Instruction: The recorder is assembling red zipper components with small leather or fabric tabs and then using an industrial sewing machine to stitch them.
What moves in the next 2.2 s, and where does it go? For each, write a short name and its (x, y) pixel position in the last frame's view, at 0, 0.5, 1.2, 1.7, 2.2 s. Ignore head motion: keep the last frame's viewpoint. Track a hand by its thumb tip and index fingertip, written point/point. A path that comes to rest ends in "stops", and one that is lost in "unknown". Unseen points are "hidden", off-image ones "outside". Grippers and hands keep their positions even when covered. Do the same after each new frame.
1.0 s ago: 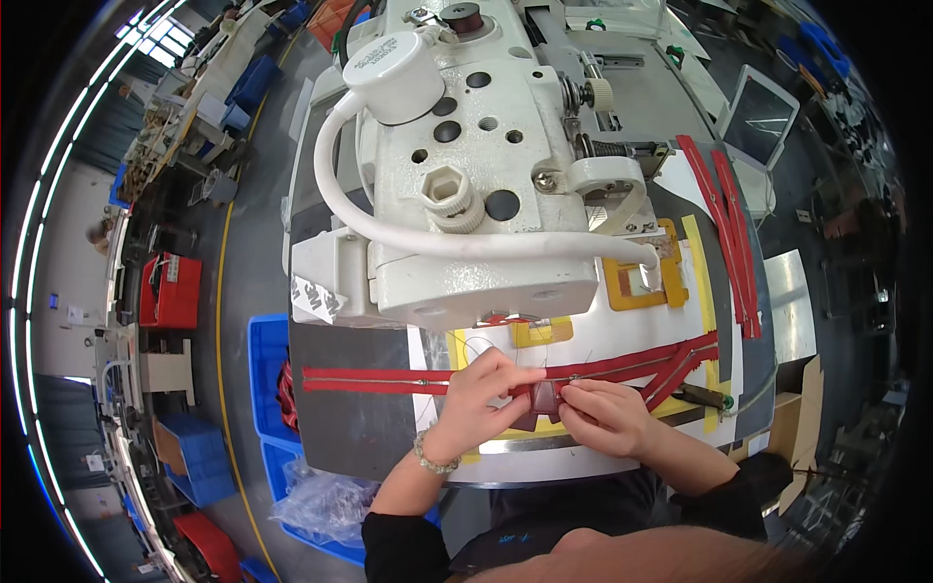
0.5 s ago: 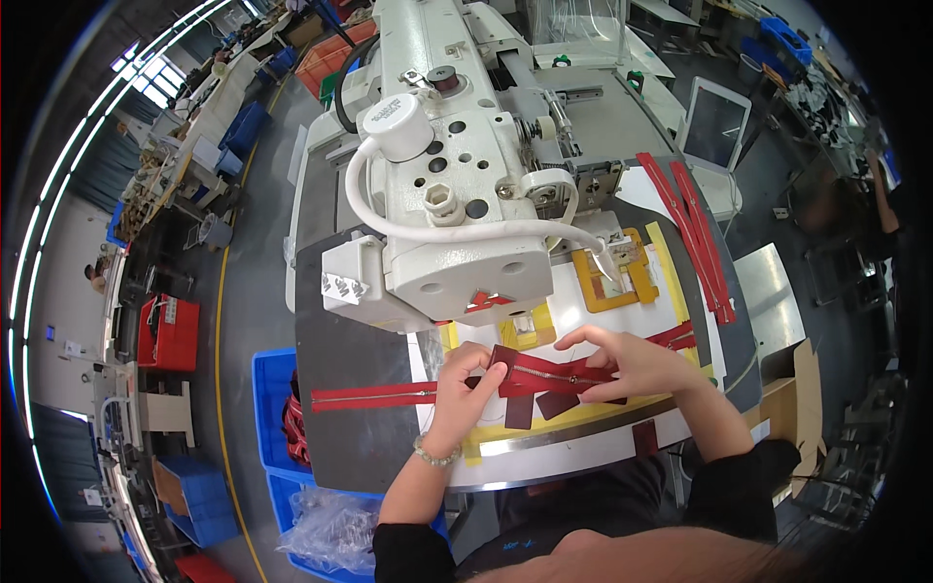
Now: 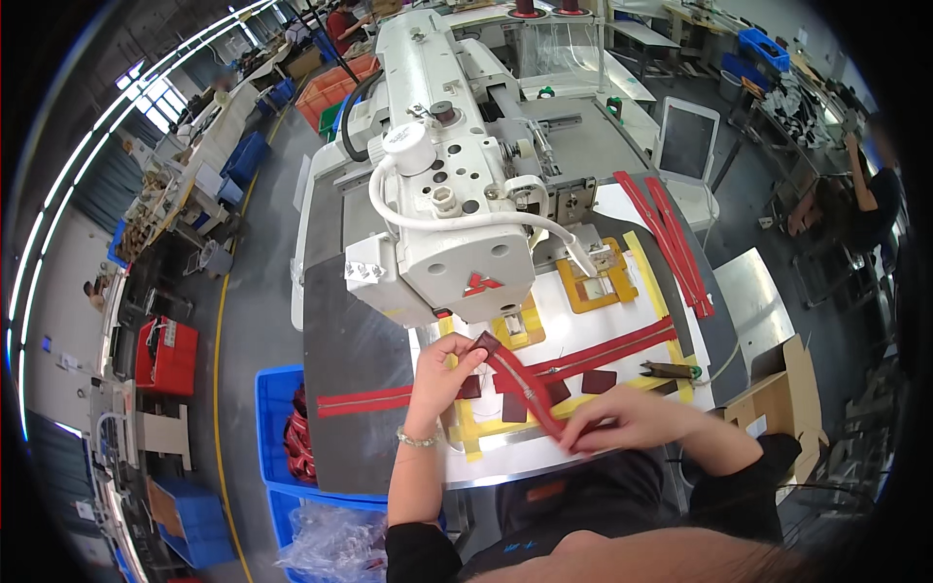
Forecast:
red zipper with dark red end tab: (531, 394) (477, 441) (471, 446) (428, 410) (431, 404)
red zipper with dark red end tab: (401, 398) (383, 405) (395, 433) (372, 413) (385, 423)
left hand: (483, 349)/(476, 353) (435, 402)/(432, 384) (382, 395)/(379, 400) (387, 368)/(368, 350) (521, 426)/(520, 396)
right hand: (581, 447)/(561, 441) (501, 511)/(477, 499) (493, 512)/(468, 477) (428, 457)/(422, 411) (597, 493)/(585, 490)

